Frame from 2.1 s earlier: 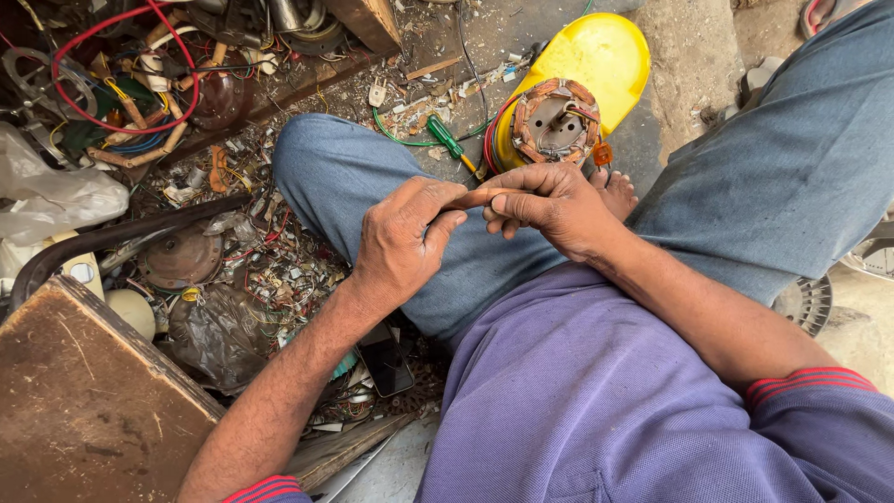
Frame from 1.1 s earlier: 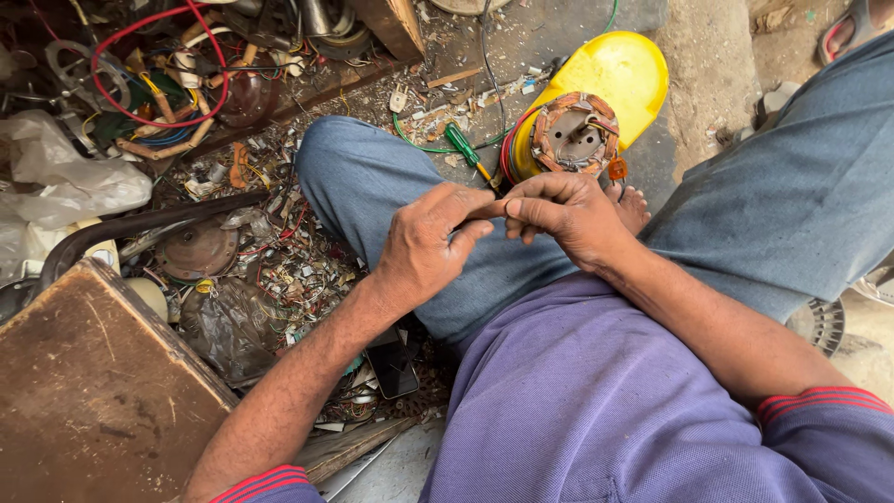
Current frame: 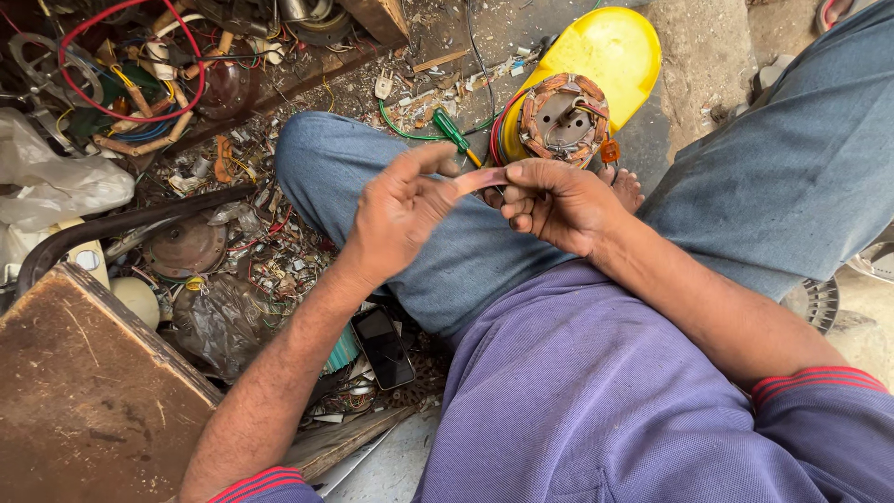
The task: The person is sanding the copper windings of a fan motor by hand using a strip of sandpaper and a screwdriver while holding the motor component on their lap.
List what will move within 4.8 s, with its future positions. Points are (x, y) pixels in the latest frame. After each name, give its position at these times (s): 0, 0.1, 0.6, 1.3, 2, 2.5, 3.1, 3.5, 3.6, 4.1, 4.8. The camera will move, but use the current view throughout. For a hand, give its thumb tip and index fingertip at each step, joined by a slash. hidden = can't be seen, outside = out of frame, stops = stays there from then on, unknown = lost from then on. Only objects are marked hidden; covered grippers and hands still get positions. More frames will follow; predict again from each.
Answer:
reddish-brown sandpaper strip: (475, 180) (468, 193) (459, 190) (451, 188) (473, 205) (475, 215) (480, 227) (480, 221) (479, 220) (480, 217) (480, 201)
left hand: (454, 192)/(450, 152) (470, 210)/(462, 159) (431, 166)/(443, 144) (452, 205)/(456, 175) (462, 206)/(461, 207) (468, 214)/(468, 208) (478, 230)/(470, 225) (473, 227)/(472, 220) (477, 224)/(475, 219) (472, 220)/(479, 209) (468, 208)/(472, 197)
right hand: (518, 171)/(507, 181) (515, 176)/(503, 185) (509, 175)/(495, 186) (504, 201)/(485, 171) (491, 210)/(480, 207) (494, 215)/(485, 209) (488, 233)/(484, 224) (487, 230)/(486, 226) (489, 228)/(487, 223) (495, 220)/(489, 214) (497, 205)/(484, 201)

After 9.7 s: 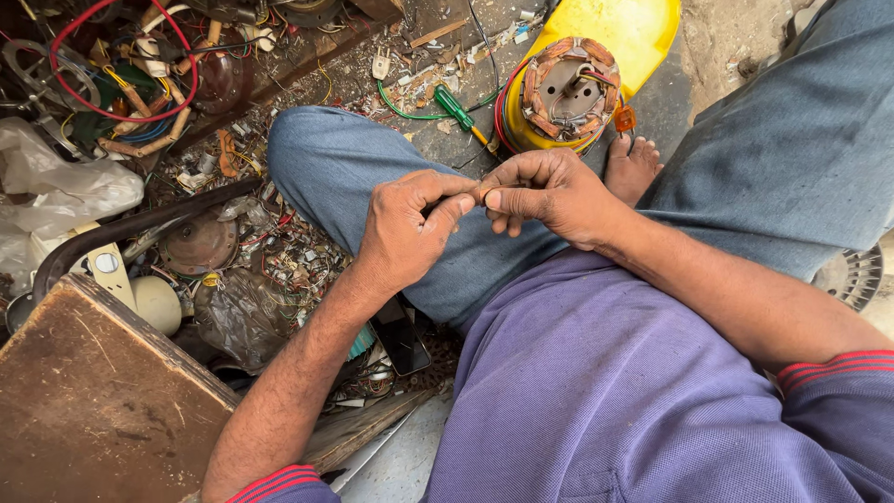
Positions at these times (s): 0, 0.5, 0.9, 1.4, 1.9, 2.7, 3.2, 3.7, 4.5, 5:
left hand: (467, 199)/(473, 187) (468, 200)/(477, 185) (467, 201)/(479, 184) (469, 200)/(477, 185) (470, 198)/(476, 186) (477, 203)/(474, 191) (488, 217)/(479, 175) (478, 207)/(478, 181) (477, 212)/(476, 190) (461, 194)/(456, 173)
right hand: (493, 198)/(480, 195) (494, 195)/(481, 194) (497, 195)/(484, 194) (492, 195)/(481, 194) (492, 196)/(481, 194) (490, 198)/(487, 197) (501, 184)/(498, 185) (492, 199)/(478, 190) (491, 207)/(489, 196) (511, 170)/(496, 171)

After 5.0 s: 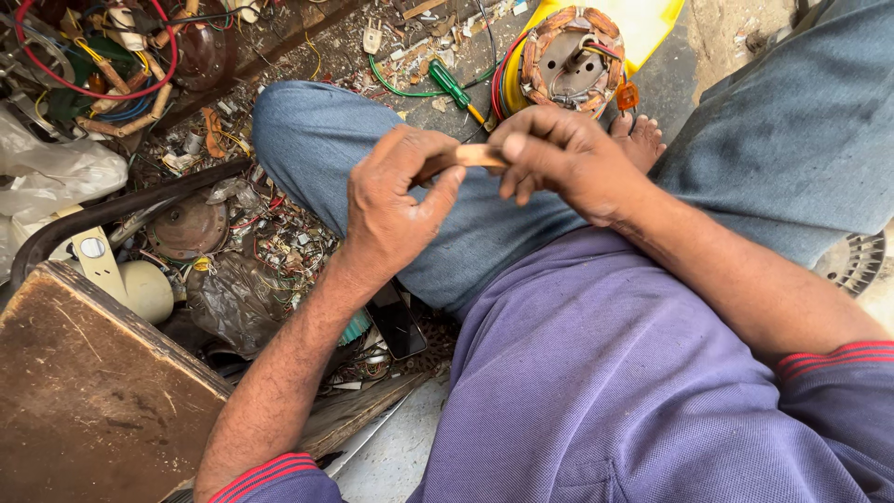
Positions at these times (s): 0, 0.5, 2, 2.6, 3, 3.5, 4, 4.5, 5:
reddish-brown sandpaper strip: (472, 155) (472, 154) (467, 152) (471, 151) (469, 154) (436, 175) (438, 183) (433, 172) (407, 152)
small sandpaper scrap: hidden hidden hidden hidden hidden (480, 153) (486, 188) (481, 184) (497, 146)
left hand: (458, 173)/(453, 150) (455, 172)/(449, 148) (455, 169)/(446, 147) (462, 174)/(453, 142) (460, 171)/(451, 147) (467, 185)/(455, 143) (467, 179)/(459, 160) (464, 177)/(453, 147) (441, 157)/(430, 124)
right hand: (511, 147)/(496, 148) (512, 157)/(515, 144) (503, 177)/(498, 143) (505, 170)/(502, 134) (501, 174)/(499, 139) (503, 170)/(499, 155) (507, 161)/(498, 151) (491, 197)/(478, 177) (498, 145)/(493, 143)

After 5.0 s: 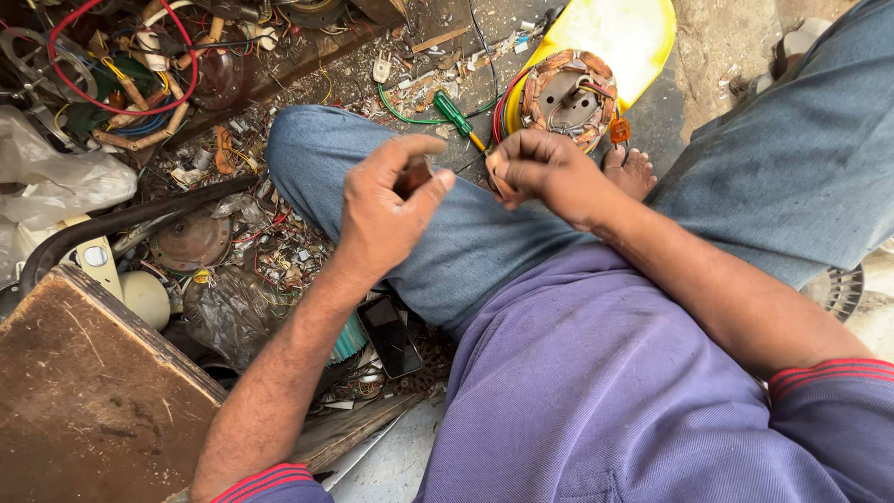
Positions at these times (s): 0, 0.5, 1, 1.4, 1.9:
reddish-brown sandpaper strip: (416, 175) (374, 166) (427, 161) (510, 105) (494, 130)
round motor stator with copper windings: (568, 101) (568, 101) (568, 101) (568, 101) (568, 140)
left hand: (448, 180)/(438, 150) (410, 161)/(389, 123) (429, 183)/(435, 140) (509, 127)/(510, 92) (519, 129)/(519, 113)
right hand: (498, 172)/(494, 170) (479, 202)/(475, 180) (577, 148)/(563, 124) (611, 127)/(616, 100) (590, 133)/(596, 127)

